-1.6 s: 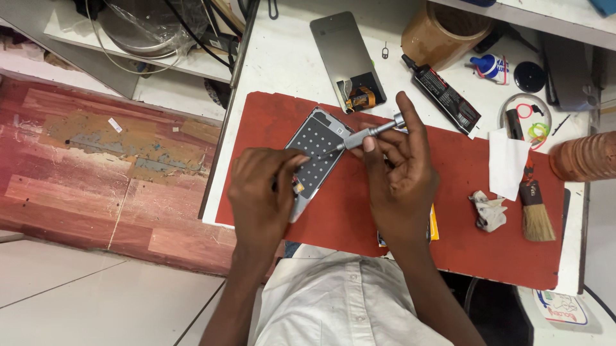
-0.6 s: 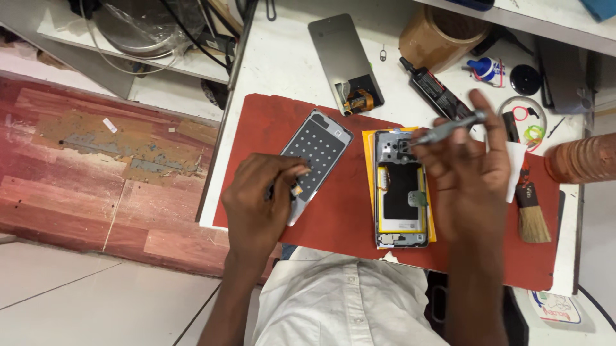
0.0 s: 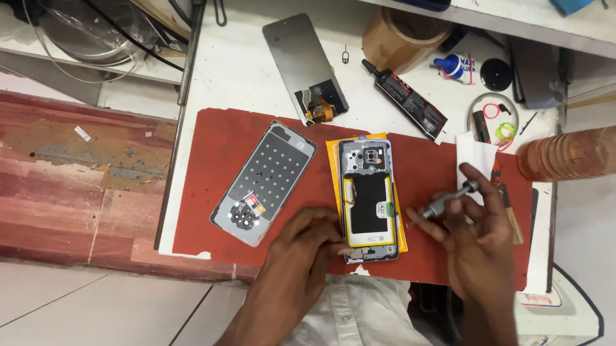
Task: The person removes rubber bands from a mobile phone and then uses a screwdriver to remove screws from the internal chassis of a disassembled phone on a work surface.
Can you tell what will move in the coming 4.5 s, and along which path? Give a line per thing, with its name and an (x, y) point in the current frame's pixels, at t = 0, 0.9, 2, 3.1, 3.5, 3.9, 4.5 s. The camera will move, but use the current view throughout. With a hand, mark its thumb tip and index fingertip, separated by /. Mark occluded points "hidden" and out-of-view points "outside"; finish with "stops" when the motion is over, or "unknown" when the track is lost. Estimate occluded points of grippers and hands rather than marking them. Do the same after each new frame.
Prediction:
silver precision screwdriver: (446, 202) (457, 164) (425, 157) (427, 159) (429, 160) (422, 171) (405, 179)
left hand: (329, 249)/(338, 242) (336, 233)/(354, 221) (359, 223)/(367, 206) (366, 220)/(367, 207) stops
right hand: (452, 200)/(461, 170) (462, 165)/(491, 133) (422, 159)/(451, 124) (426, 160)/(456, 124) (426, 162)/(459, 124) (427, 174)/(438, 142) (427, 188)/(410, 162)

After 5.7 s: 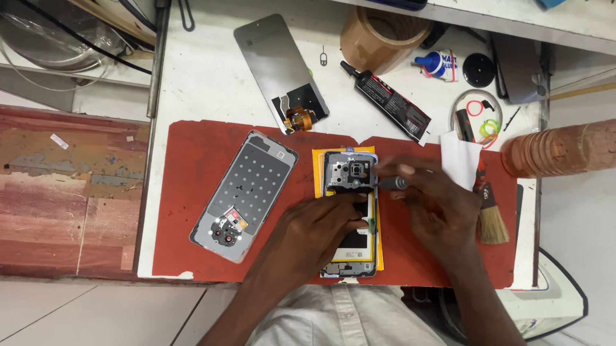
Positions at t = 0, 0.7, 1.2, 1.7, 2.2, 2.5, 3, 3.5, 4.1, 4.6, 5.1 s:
silver precision screwdriver: (392, 184) (420, 145) (386, 162) (389, 162) (417, 148) (410, 152) (400, 157) (412, 143) (421, 141) (416, 144) (391, 158)
right hand: (406, 184)/(401, 163) (414, 153)/(449, 105) (406, 169)/(387, 145) (407, 173)/(389, 142) (414, 158)/(436, 116) (414, 165)/(423, 124) (414, 167)/(407, 137) (401, 155)/(432, 109) (415, 150)/(450, 106) (417, 157)/(437, 115) (407, 172)/(395, 146)

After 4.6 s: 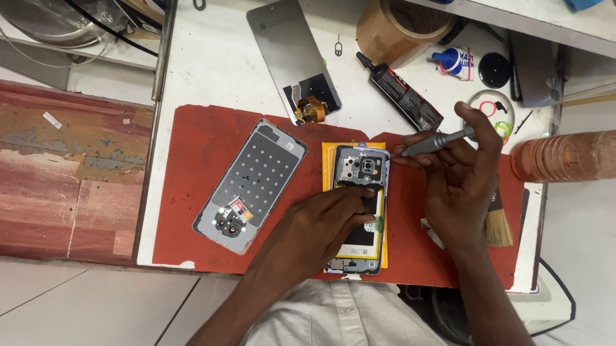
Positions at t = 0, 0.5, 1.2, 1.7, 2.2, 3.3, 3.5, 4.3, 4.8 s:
silver precision screwdriver: (433, 143) (405, 156) (418, 148) (419, 147) (419, 149) (427, 164) (426, 162) (423, 162) (417, 161)
right hand: (432, 156)/(459, 114) (420, 171)/(413, 144) (428, 160)/(428, 122) (428, 160)/(428, 121) (422, 163)/(428, 128) (397, 162)/(397, 153) (391, 156)/(393, 153) (388, 157)/(390, 150) (385, 157)/(391, 154)

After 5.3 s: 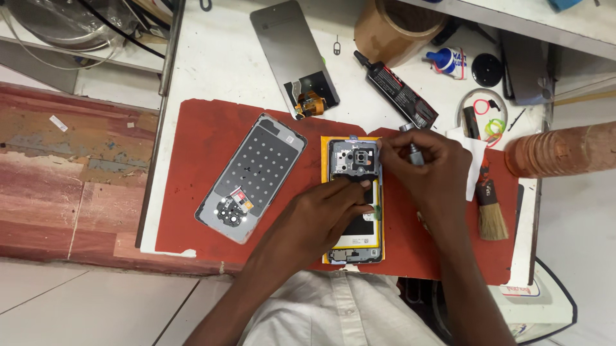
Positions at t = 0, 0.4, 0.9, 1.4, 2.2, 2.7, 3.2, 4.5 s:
silver precision screwdriver: (415, 153) (422, 151) (421, 152) (418, 180) (419, 194) (417, 192) (407, 147) (405, 148)
left hand: (367, 212)/(364, 198) (368, 212)/(364, 197) (368, 214)/(361, 201) (361, 212)/(363, 206) (361, 205)/(362, 200) (361, 207)/(360, 200) (364, 219)/(359, 206) (355, 196)/(350, 186)
right hand: (383, 145)/(389, 143) (388, 142)/(390, 140) (400, 137)/(400, 123) (419, 183)/(463, 135) (413, 196)/(456, 153) (412, 194)/(453, 150) (398, 148)/(432, 113) (389, 149)/(439, 111)

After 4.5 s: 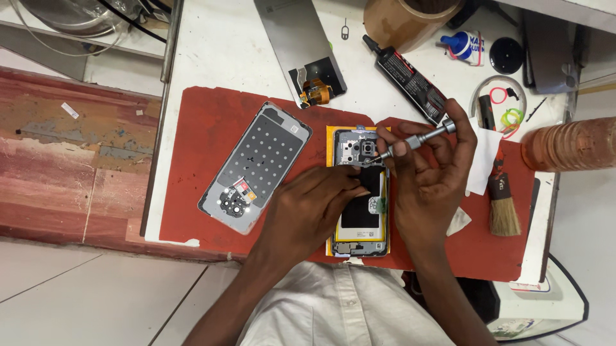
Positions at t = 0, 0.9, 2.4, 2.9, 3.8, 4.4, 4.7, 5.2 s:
silver precision screwdriver: (413, 142) (387, 160) (413, 160) (399, 169) (410, 139) (380, 138) stops
left hand: (358, 191)/(353, 181) (358, 194)/(353, 184) (342, 200)/(344, 191) (341, 198)/(343, 189) (336, 196)/(334, 190) stops
right hand: (396, 143)/(452, 104) (404, 172)/(401, 140) (392, 174)/(454, 124) (383, 183)/(441, 127) (388, 157)/(450, 100) (363, 153)/(420, 95) stops

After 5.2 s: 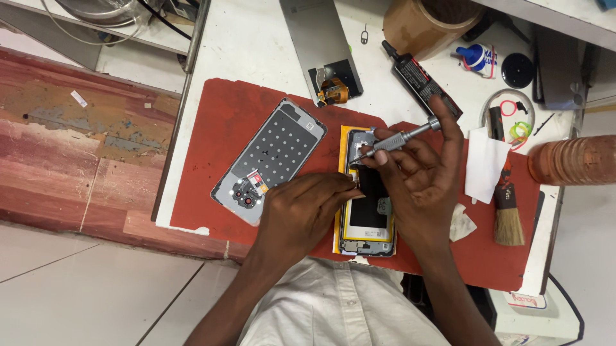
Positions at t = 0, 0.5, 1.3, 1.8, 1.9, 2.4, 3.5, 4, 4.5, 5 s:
silver precision screwdriver: (396, 140) (399, 143) (360, 156) (361, 153) (363, 152) (405, 165) (447, 126) (423, 123) stops
left hand: (353, 194)/(348, 186) (353, 194)/(349, 186) (352, 194)/(345, 185) (352, 193)/(346, 185) (352, 194)/(345, 184) (353, 195)/(347, 184) (352, 195)/(349, 187) (351, 194)/(350, 186) (352, 194)/(349, 188) (354, 177)/(364, 148)
right hand: (379, 155)/(437, 102) (379, 160)/(439, 109) (383, 165)/(363, 132) (376, 159)/(359, 126) (379, 158)/(371, 129) (404, 169)/(448, 124) (440, 136)/(482, 96) (423, 125)/(462, 88) (418, 126)/(464, 88) (416, 129)/(469, 92)

